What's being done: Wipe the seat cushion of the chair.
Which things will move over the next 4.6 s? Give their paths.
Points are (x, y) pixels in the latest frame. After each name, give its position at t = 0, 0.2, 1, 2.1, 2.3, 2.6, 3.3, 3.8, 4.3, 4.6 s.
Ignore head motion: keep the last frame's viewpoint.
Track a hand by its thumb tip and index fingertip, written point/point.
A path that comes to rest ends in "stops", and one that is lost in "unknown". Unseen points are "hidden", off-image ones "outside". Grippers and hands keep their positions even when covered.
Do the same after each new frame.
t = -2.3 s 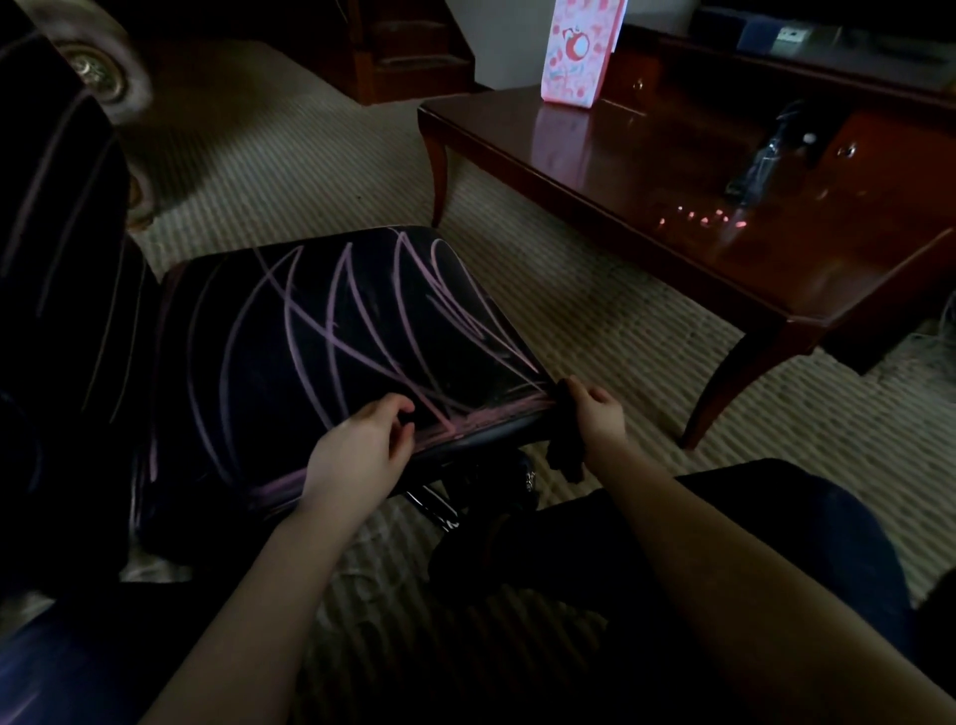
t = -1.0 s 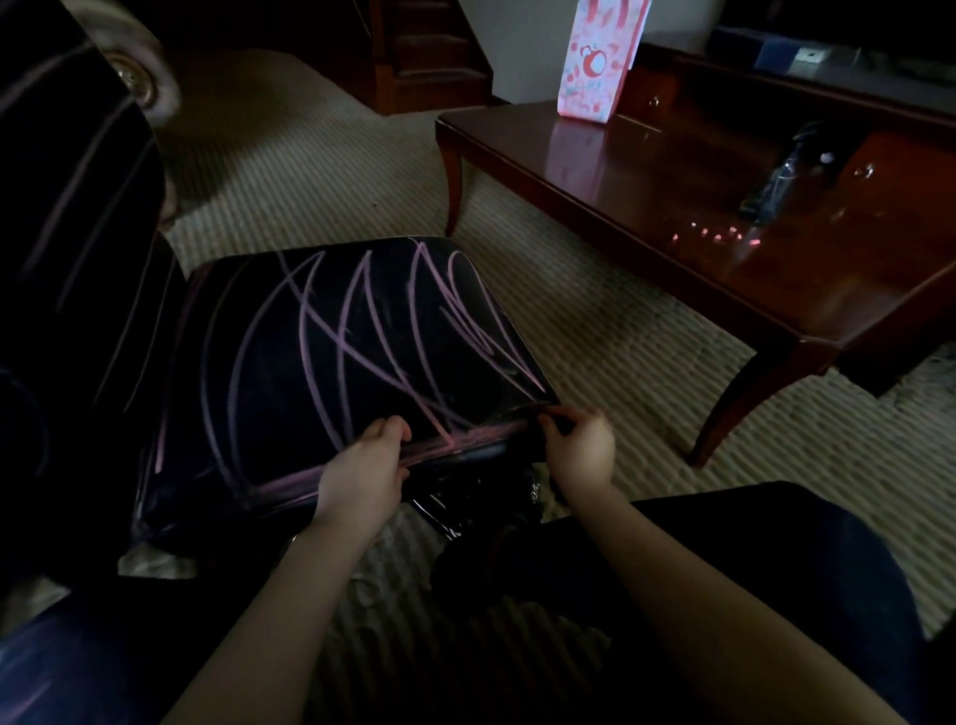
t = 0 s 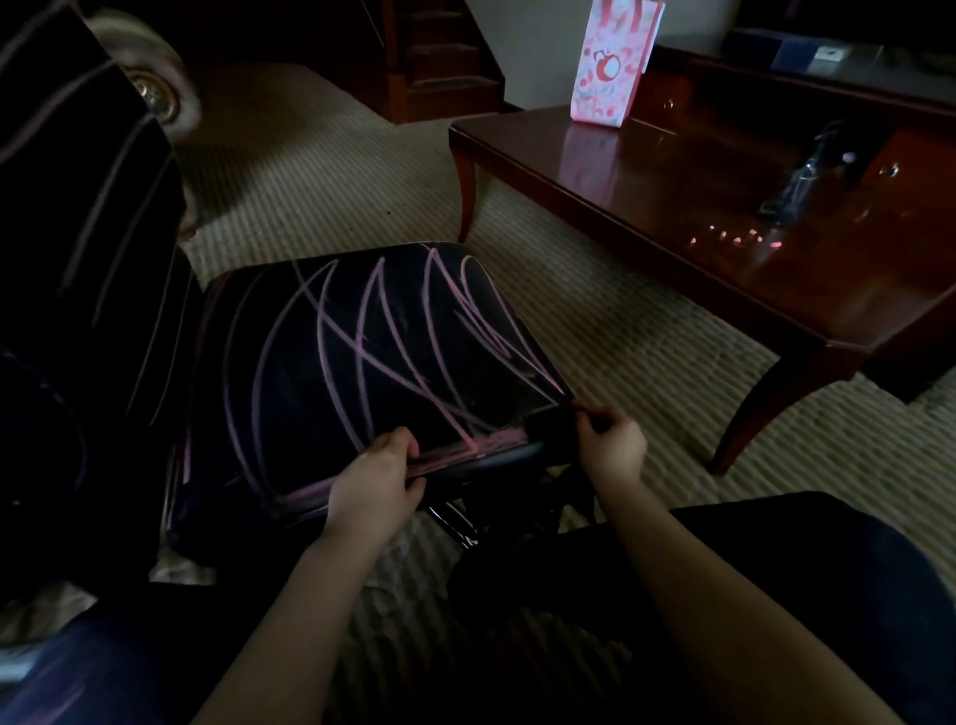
dark reddish-brown cloth: (562, 438) (550, 434) (554, 424) (542, 429) (558, 426) (544, 428) (512, 447) (538, 435) (589, 436) (561, 425)
right hand: (583, 413)/(582, 412) (555, 423)/(556, 415) (545, 426)/(547, 413) (522, 427)/(525, 407) (562, 419)/(557, 399) (553, 427)/(548, 412) (509, 445)/(509, 428) (545, 422)/(541, 406) (605, 424)/(591, 405) (550, 435)/(538, 419)

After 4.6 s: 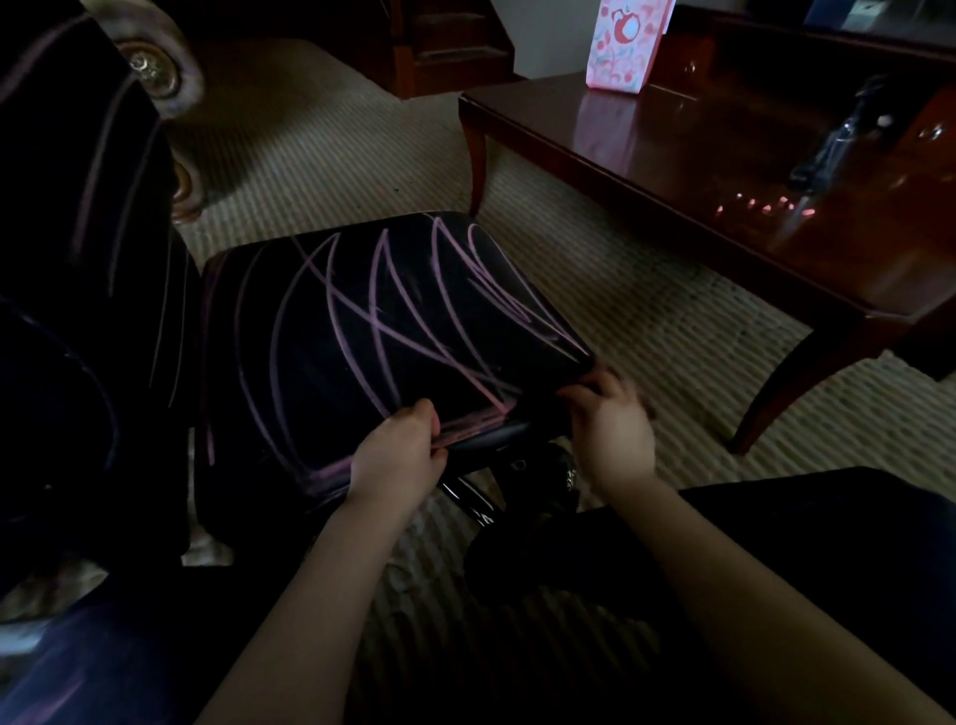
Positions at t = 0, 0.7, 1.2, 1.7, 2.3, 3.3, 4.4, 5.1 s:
dark reddish-brown cloth: (586, 399) (547, 389) (543, 401) (539, 403) (483, 432) (519, 435) (494, 433) (546, 424)
left hand: (443, 441)/(435, 425) (441, 437)/(425, 424) (395, 456)/(382, 438) (377, 461)/(365, 444) (378, 467)/(365, 447) (378, 469)/(368, 449) (384, 473)/(373, 453) (382, 476)/(371, 455)
right hand: (574, 410)/(561, 393) (552, 388)/(547, 362) (565, 398)/(555, 374) (555, 406)/(552, 385) (483, 457)/(474, 432) (522, 452)/(516, 427) (496, 452)/(486, 424) (551, 427)/(540, 408)

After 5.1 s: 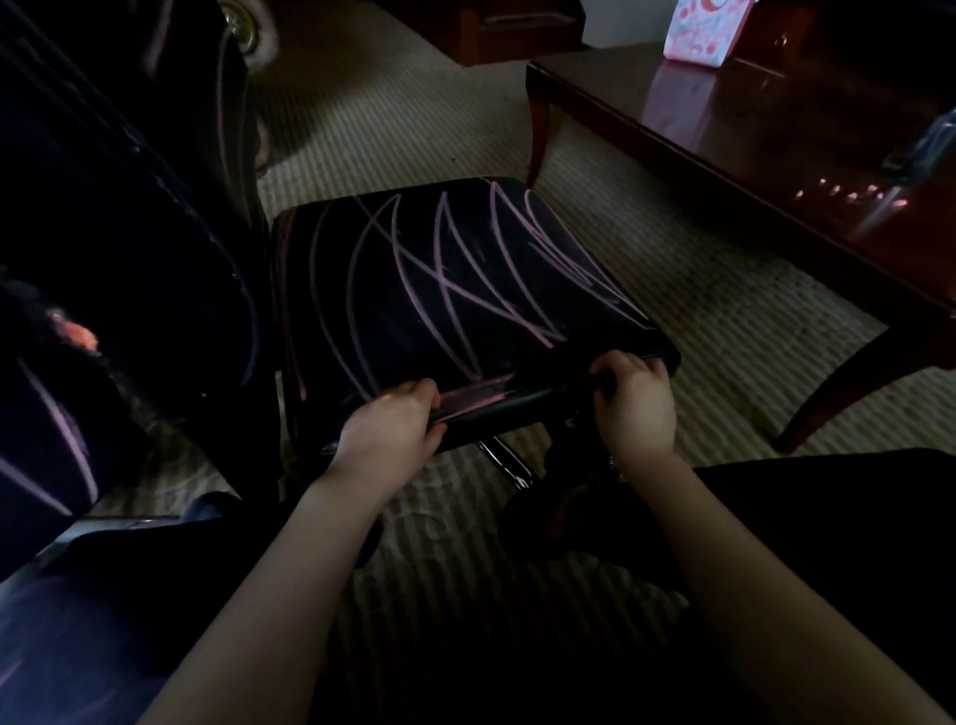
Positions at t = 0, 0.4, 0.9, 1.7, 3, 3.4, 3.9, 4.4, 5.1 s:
black swivel chair with pink scribbles: (435, 311) (434, 309) (437, 308) (433, 306) (423, 309) (425, 309) (425, 310) (426, 313) (416, 319)
dark reddish-brown cloth: (602, 390) (582, 344) (528, 363) (591, 336) (500, 364) (489, 375) (561, 375) (524, 403) (517, 383)
left hand: (445, 420)/(436, 400) (449, 416)/(438, 395) (448, 410)/(439, 393) (448, 405)/(437, 389) (417, 406)/(405, 385) (415, 407)/(406, 389) (426, 408)/(418, 393) (422, 413)/(416, 399) (366, 444)/(355, 426)
right hand: (607, 394)/(597, 374) (596, 363)/(599, 318) (534, 363)/(528, 353) (575, 344)/(609, 307) (487, 374)/(484, 346) (480, 391)/(471, 365) (554, 385)/(559, 362) (512, 417)/(515, 385) (510, 389)/(516, 365)

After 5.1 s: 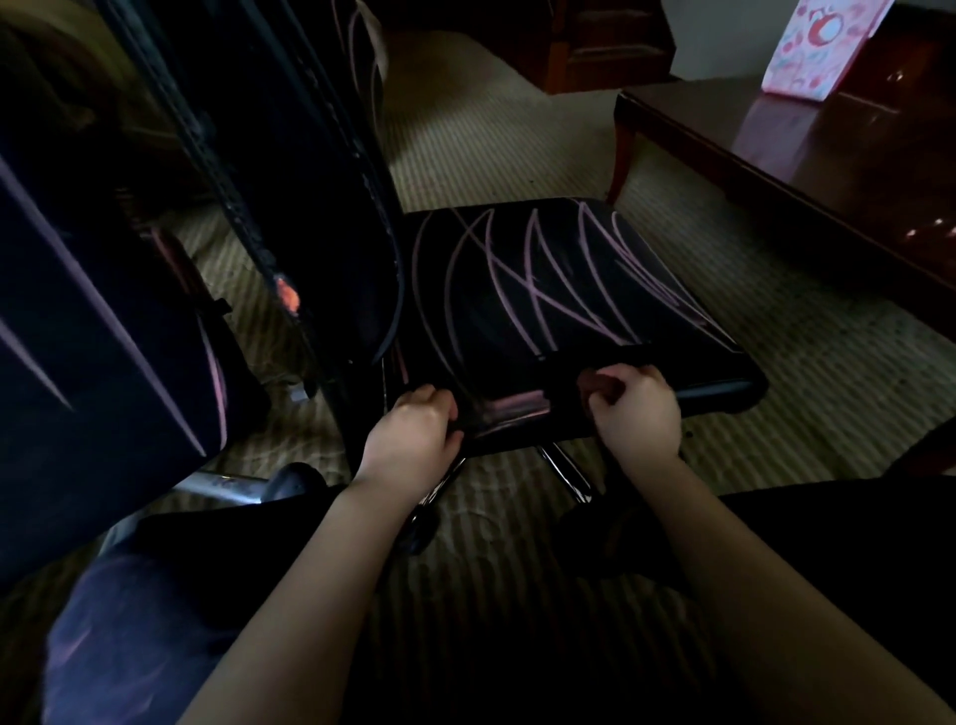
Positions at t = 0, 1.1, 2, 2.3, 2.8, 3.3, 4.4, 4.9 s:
dark reddish-brown cloth: (602, 390) (515, 418) (478, 408) (548, 422) (521, 415) (469, 429) (404, 423) (430, 408)
left hand: (460, 427)/(451, 410) (445, 439)/(437, 403) (439, 451)/(425, 414) (431, 452)/(420, 412) (406, 465)/(391, 439) (404, 471)/(398, 419) (380, 470)/(367, 413) (413, 396)/(395, 373)
right hand: (595, 395)/(601, 373) (508, 429)/(511, 396) (468, 415)/(473, 385) (541, 432)/(549, 401) (512, 435)/(520, 402) (467, 448)/(463, 418) (403, 416)/(385, 408) (439, 393)/(448, 339)

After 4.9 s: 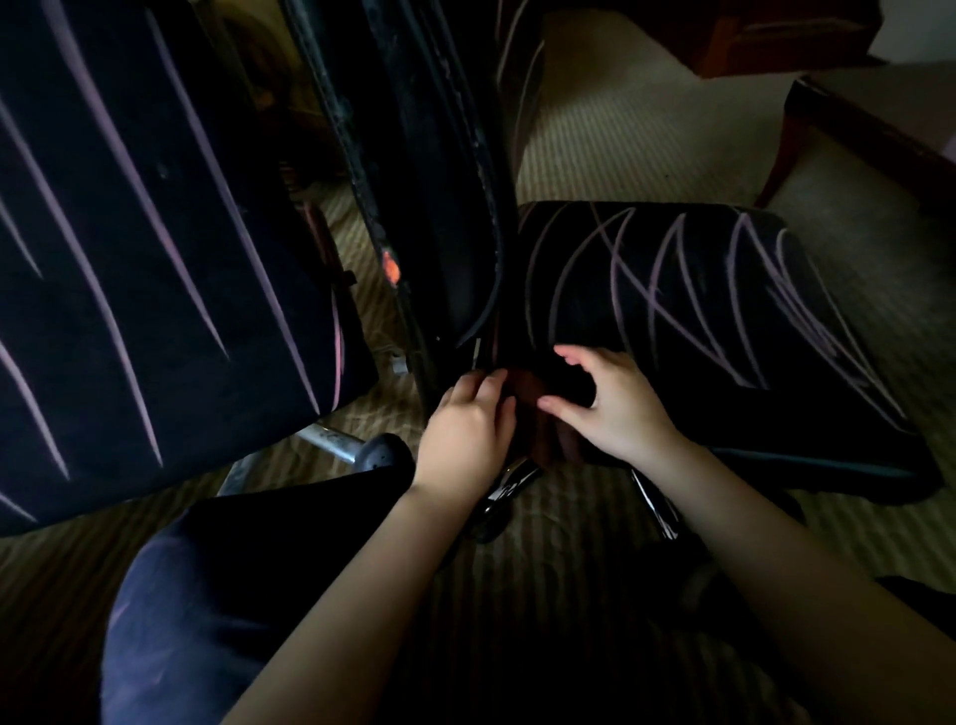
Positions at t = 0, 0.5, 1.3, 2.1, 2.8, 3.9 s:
dark reddish-brown cloth: (527, 414) (524, 371) (517, 387) (528, 341) (536, 299) (527, 312)
left hand: (514, 400)/(498, 372) (493, 376)/(486, 338) (501, 392)/(492, 347) (509, 338)/(510, 303) (516, 296)/(513, 280) (506, 314)/(510, 296)
right hand: (540, 400)/(557, 346) (569, 370)/(563, 355) (585, 354)/(580, 350) (585, 352)/(581, 350) (593, 352)/(587, 351) (579, 346)/(577, 344)

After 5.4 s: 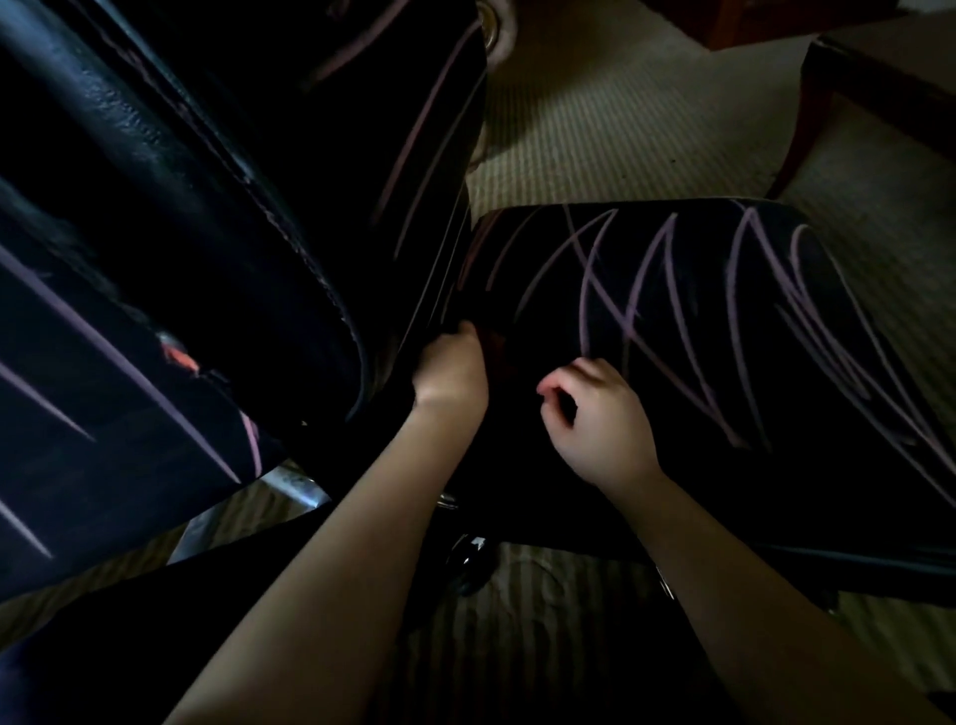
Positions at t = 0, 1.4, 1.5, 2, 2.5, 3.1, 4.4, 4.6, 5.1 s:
black swivel chair with pink scribbles: (620, 374) (626, 377) (625, 377) (617, 381) (615, 383) (610, 379) (597, 375) (600, 372) (603, 366)
dark reddish-brown cloth: (482, 351) (504, 451) (498, 444) (716, 459) (617, 487) (653, 494) (669, 572) (604, 623) (631, 546)
left hand: (456, 354)/(455, 335) (454, 507)/(469, 459) (460, 486)/(471, 441) (481, 481)/(468, 449) (558, 520)/(562, 465) (550, 489)/(548, 449) (564, 553)/(605, 502) (551, 530)/(576, 472) (529, 534)/(540, 498)
right hand: (550, 397)/(546, 394) (487, 467)/(511, 435) (484, 470)/(499, 438) (694, 482)/(712, 472) (606, 520)/(605, 488) (627, 533)/(635, 516) (668, 590)/(660, 540) (589, 648)/(569, 604) (635, 551)/(614, 515)

